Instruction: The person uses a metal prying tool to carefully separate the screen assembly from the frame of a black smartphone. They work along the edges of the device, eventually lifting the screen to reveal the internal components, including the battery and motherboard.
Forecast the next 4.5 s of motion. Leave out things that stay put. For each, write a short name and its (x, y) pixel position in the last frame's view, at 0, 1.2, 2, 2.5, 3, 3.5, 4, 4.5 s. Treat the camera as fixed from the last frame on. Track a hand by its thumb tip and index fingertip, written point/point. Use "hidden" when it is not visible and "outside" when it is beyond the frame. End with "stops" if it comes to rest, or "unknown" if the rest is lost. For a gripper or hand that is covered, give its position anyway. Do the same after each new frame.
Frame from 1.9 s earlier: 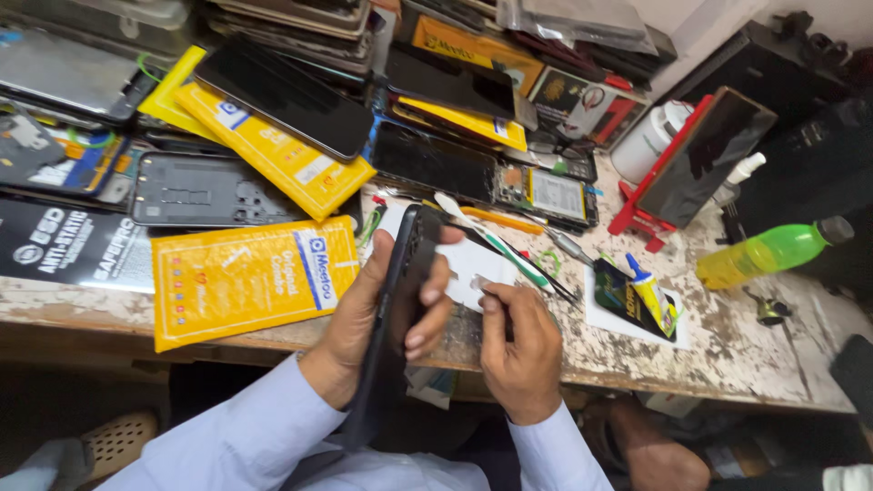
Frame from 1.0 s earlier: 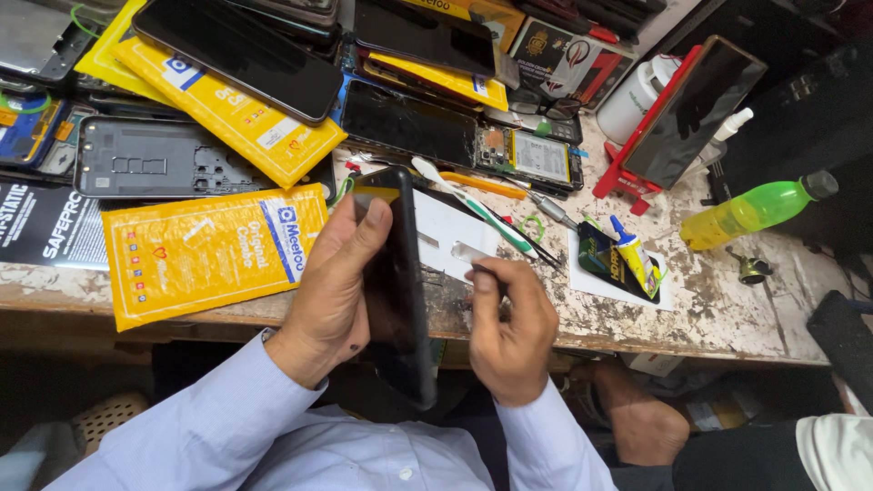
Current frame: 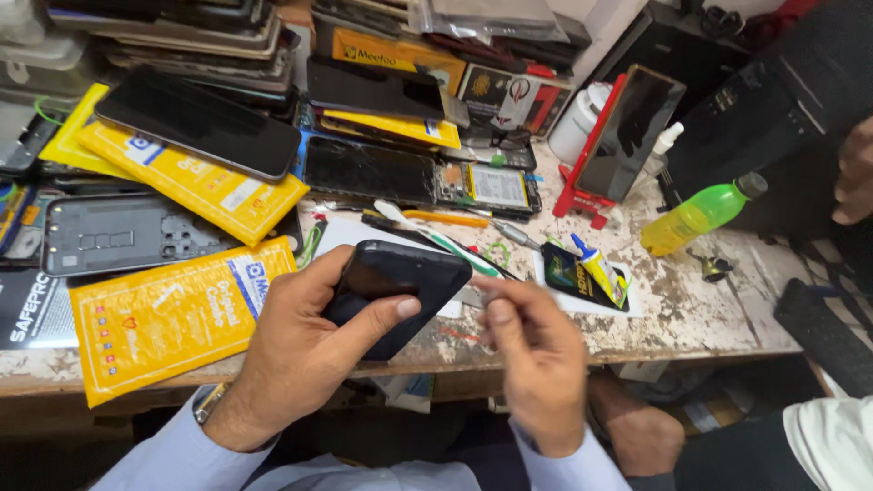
black smartphone: (393, 293) (405, 378) (409, 395) (408, 401) (389, 433) (411, 341) (413, 326) (415, 331)
thin metal prying tool: (486, 291) (479, 338) (465, 364) (424, 384) (472, 338) (498, 334) (468, 353) (461, 350)
left hand: (408, 310)/(402, 282) (421, 396)/(411, 361) (417, 424)/(399, 389) (412, 438)/(396, 404) (399, 460)/(438, 401) (460, 375)/(404, 279) (435, 373)/(397, 278) (435, 374)/(400, 286)
right hand: (496, 307)/(482, 286) (452, 345)/(453, 333) (445, 368)/(442, 355) (435, 385)/(428, 377) (476, 341)/(477, 329) (505, 345)/(486, 332) (480, 348)/(481, 359) (471, 351)/(480, 362)

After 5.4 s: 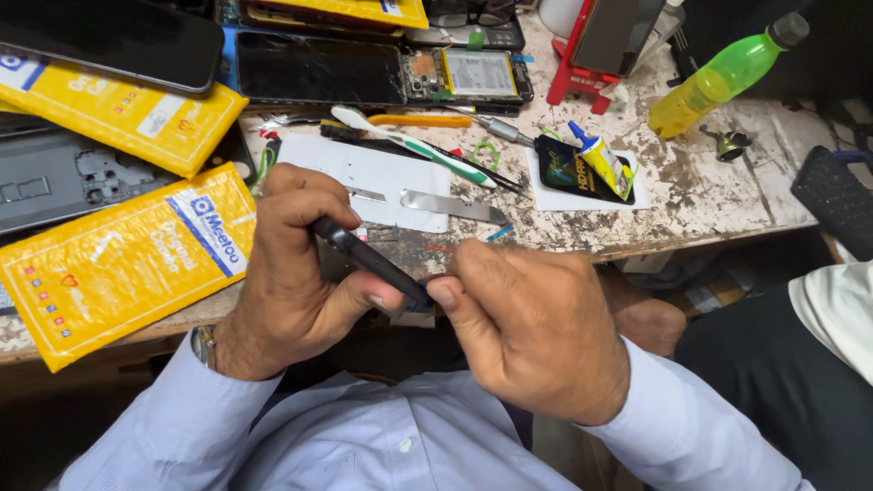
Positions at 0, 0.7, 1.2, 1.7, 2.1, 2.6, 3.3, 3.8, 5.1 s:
black smartphone: (370, 261) (375, 258) (399, 233) (397, 244) (364, 254) (358, 283) (357, 284) (361, 284) (368, 282)
thin metal prying tool: hidden hidden hidden hidden (457, 168) (473, 204) (459, 201) (456, 200) (462, 217)
left hand: (406, 303)/(345, 209) (405, 293)/(347, 208) (380, 258)/(351, 229) (430, 324)/(413, 162) (390, 236)/(391, 207) (374, 244)/(386, 225) (379, 244)/(386, 229) (386, 250)/(387, 239) (386, 273)/(387, 259)
right hand: (433, 286)/(470, 289) (448, 282)/(467, 290) (422, 240)/(417, 189) (446, 214)/(389, 163) (453, 184)/(445, 142) (435, 197)/(431, 184) (425, 197)/(423, 186) (422, 198)/(418, 190) (431, 220)/(428, 211)

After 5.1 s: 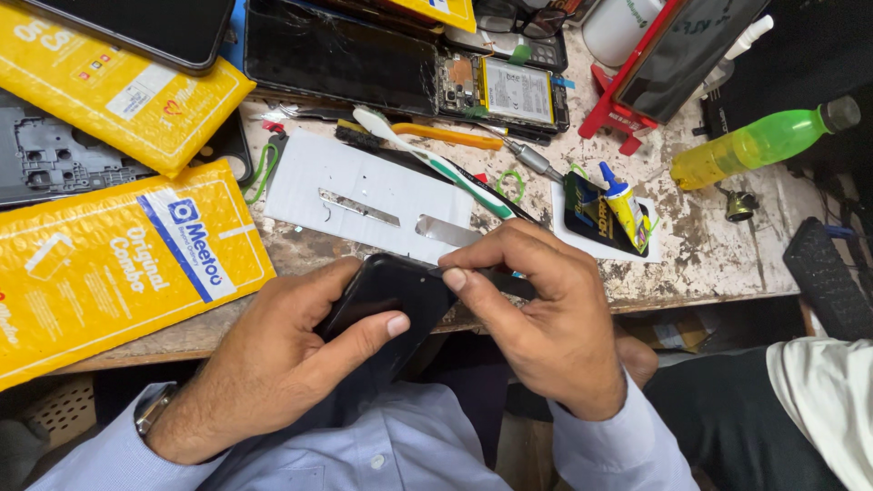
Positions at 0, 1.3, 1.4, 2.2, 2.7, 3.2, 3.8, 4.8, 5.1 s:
black smartphone: (371, 334) (354, 353) (356, 350) (339, 323) (315, 225) (332, 234) (331, 229) (249, 211) (233, 223)
thin metal prying tool: (494, 280) (457, 259) (461, 269) (478, 267) hidden hidden hidden (441, 299) hidden
left hand: (394, 329)/(394, 305) (376, 319)/(395, 282) (372, 321)/(393, 285) (324, 254)/(346, 219) (220, 161)/(250, 102) (282, 170)/(316, 137) (288, 201)/(299, 124) (323, 245)/(277, 170) (314, 234)/(296, 183)
right hand: (457, 277)/(455, 264) (465, 261)/(459, 253) (469, 264)/(463, 259) (483, 270)/(479, 256) (411, 341)/(429, 303) (402, 363)/(427, 340) (413, 354)/(431, 331) (451, 308)/(455, 314) (435, 290)/(449, 284)

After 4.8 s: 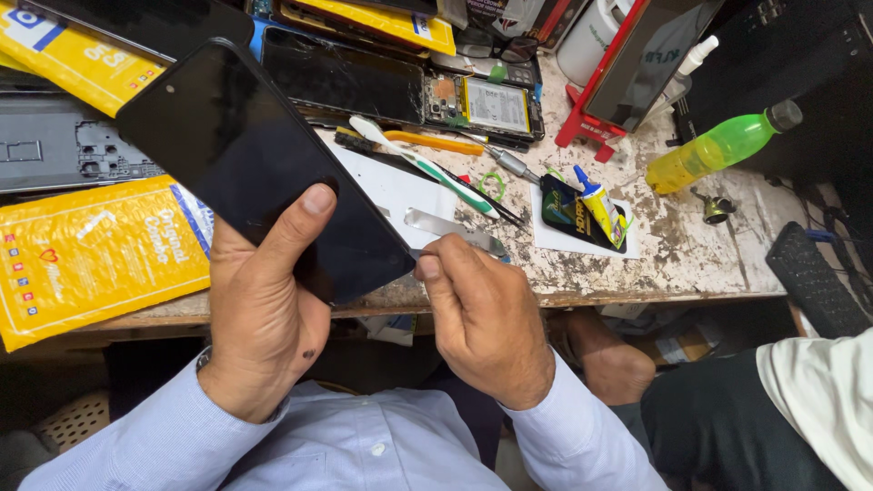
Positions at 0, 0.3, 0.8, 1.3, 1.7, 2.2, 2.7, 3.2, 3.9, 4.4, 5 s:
black smartphone: (266, 170) (253, 184) (237, 200) (242, 204) (229, 194) (206, 206) (203, 230) (199, 246) (226, 218) (194, 248) (207, 208)
thin metal prying tool: (419, 255) hidden hidden hidden hidden (388, 253) (390, 258) (388, 251) (384, 257) hidden hidden
left hand: (322, 198)/(288, 143) (315, 192)/(302, 158) (304, 209)/(291, 174) (302, 212)/(299, 185) (281, 210)/(288, 180) (251, 233)/(258, 214) (250, 253)/(274, 216) (270, 266)/(278, 211) (237, 219)/(235, 168) (234, 257)/(252, 202) (225, 214)/(231, 177)
right hand: (427, 261)/(431, 270) (416, 254)/(426, 246) (397, 241)/(405, 236) (394, 243)/(401, 235) (388, 240)/(402, 237) (388, 267)/(392, 240) (399, 278)/(403, 257) (389, 273)/(398, 264) (405, 281)/(393, 245) (380, 265)/(374, 235) (373, 267)/(371, 246)

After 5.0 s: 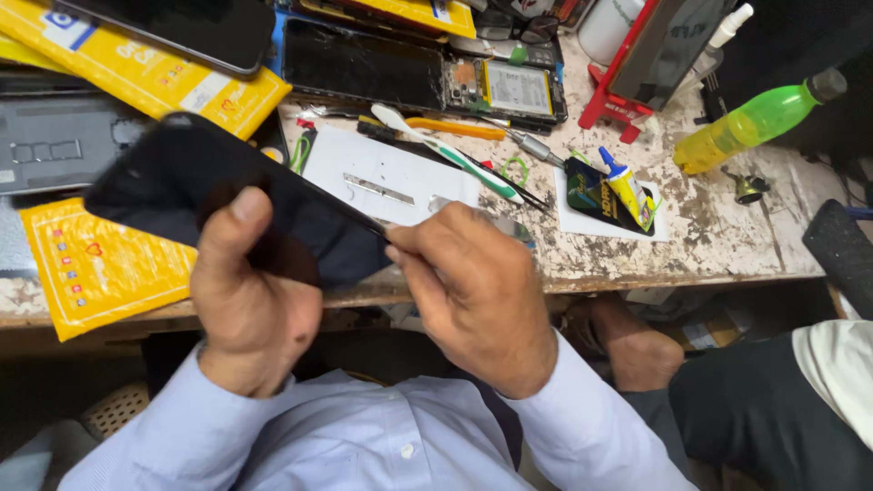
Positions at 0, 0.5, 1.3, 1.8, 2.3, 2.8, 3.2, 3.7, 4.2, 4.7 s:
black smartphone: (241, 202) (212, 190) (225, 203) (188, 232) (203, 217) (224, 202) (342, 201) (424, 224) stops
thin metal prying tool: hidden (412, 251) (455, 278) (401, 232) (402, 231) (431, 264) (443, 266) (461, 268) (524, 236) (499, 231)
left hand: (258, 207)/(262, 171) (145, 173)/(205, 112) (157, 186)/(214, 131) (137, 228)/(188, 146) (144, 207)/(193, 145) (157, 190)/(218, 112) (294, 182)/(325, 147) (436, 254)/(420, 201) (438, 261)/(415, 216) (443, 257)/(410, 218)
right hand: (402, 257)/(399, 236) (423, 267)/(410, 241) (432, 261)/(436, 252) (409, 244)/(413, 224) (405, 241)/(411, 239) (409, 253)/(409, 249) (426, 271)/(425, 267) (462, 269)/(463, 253) (518, 247)/(542, 232) (506, 241)/(516, 226)

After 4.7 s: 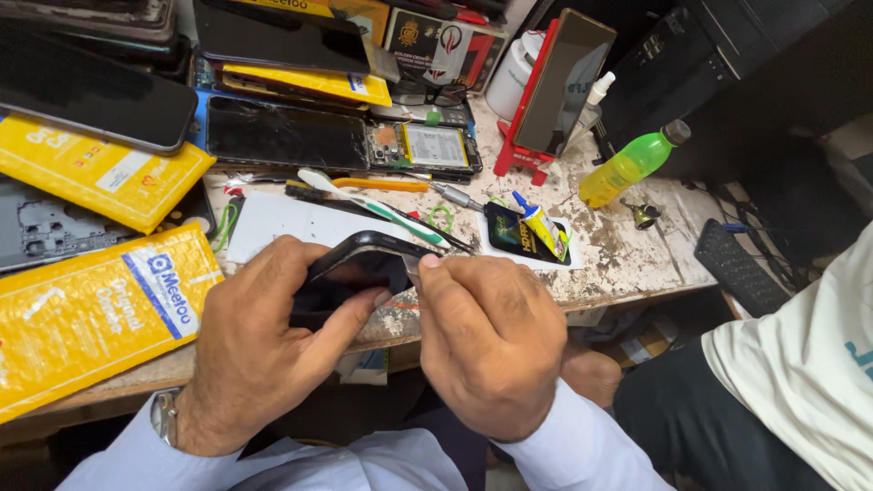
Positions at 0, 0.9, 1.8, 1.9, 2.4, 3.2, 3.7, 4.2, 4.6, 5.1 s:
black smartphone: (357, 273) (353, 274) (358, 273) (360, 272) (351, 270) (305, 273) (288, 276) (297, 272) (287, 272) (288, 251)
thin metal prying tool: (415, 270) (442, 273) (440, 262) (434, 262) (479, 265) (465, 268) (388, 260) (385, 257) (355, 250) hidden
left hand: (373, 300)/(338, 268) (372, 299)/(339, 260) (376, 293)/(342, 264) (377, 292)/(337, 268) (374, 295)/(337, 263) (331, 284)/(295, 246) (321, 290)/(308, 262) (333, 285)/(324, 260) (333, 279)/(287, 274) (329, 258)/(299, 244)
right hand: (423, 279)/(426, 264) (456, 289)/(453, 268) (455, 280)/(461, 269) (444, 275)/(444, 259) (436, 268)/(448, 252) (441, 256)/(427, 237) (398, 267)/(391, 253) (390, 264)/(394, 252) (390, 266)/(369, 230) (384, 232)/(364, 216)

